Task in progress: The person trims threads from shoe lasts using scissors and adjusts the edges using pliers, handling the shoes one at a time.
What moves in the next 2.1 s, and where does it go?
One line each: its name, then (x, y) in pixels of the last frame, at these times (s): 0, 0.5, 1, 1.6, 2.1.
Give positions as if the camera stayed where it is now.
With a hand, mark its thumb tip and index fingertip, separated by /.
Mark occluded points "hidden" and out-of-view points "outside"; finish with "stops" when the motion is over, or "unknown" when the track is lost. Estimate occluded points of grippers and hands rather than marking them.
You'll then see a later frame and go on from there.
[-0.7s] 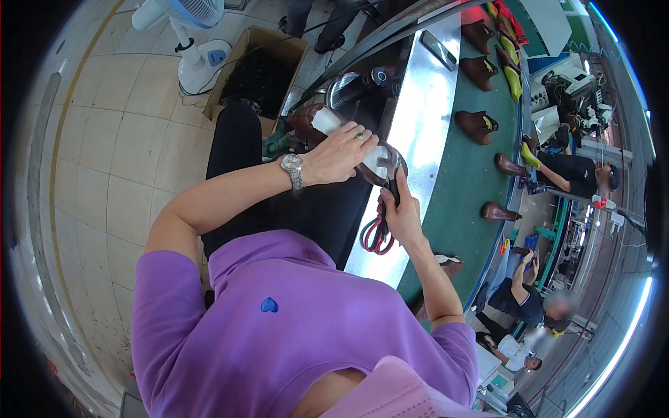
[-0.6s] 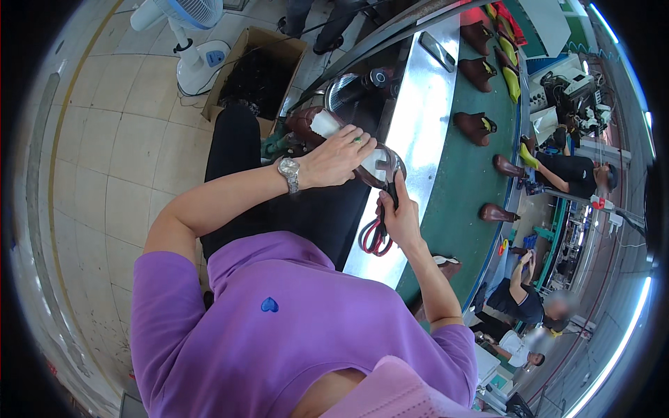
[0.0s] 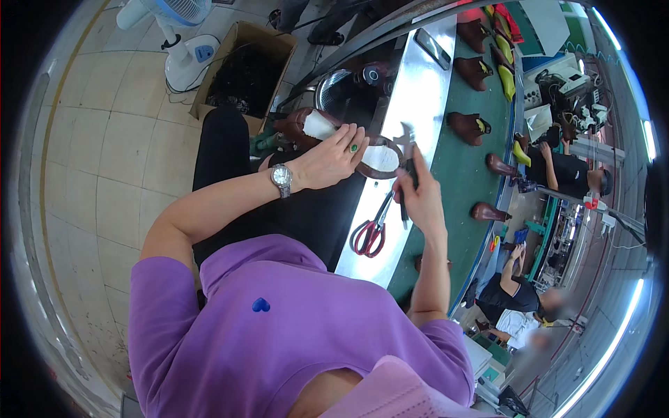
metal lasting pliers with black handles: (407, 167) (399, 167) (383, 161) (372, 146) (376, 124)
brown leather shoe on a last with white insole: (343, 143) (342, 141) (346, 138) (347, 134) (346, 126)
left hand: (348, 169)/(363, 138) (352, 162)/(364, 134) (353, 157)/(365, 136) (336, 145)/(351, 121) (324, 140)/(337, 106)
right hand: (402, 173)/(415, 144) (394, 168)/(406, 143) (380, 168)/(396, 133) (372, 157)/(387, 120) (362, 148)/(382, 110)

